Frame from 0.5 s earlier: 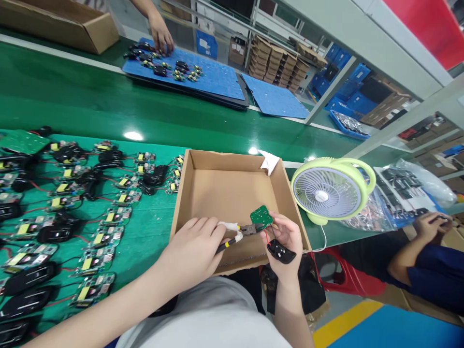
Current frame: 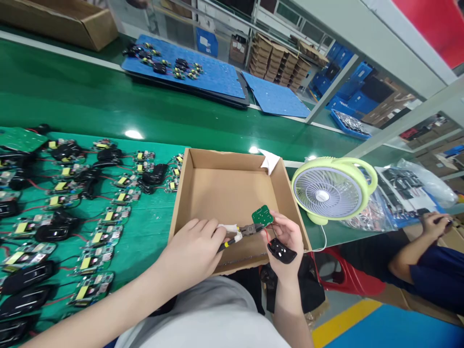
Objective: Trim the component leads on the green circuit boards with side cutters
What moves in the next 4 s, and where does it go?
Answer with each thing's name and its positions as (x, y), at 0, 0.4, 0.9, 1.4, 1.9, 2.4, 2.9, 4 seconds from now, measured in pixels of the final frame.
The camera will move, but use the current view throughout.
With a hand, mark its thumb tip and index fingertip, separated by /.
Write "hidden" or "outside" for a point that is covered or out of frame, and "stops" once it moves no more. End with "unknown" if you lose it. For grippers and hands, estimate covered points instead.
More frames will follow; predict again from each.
right hand: (265, 231)/(273, 220) (262, 234)/(269, 221) (266, 232)/(271, 226) (264, 231)/(269, 221) (269, 234)/(272, 240) (268, 240)/(269, 246) stops

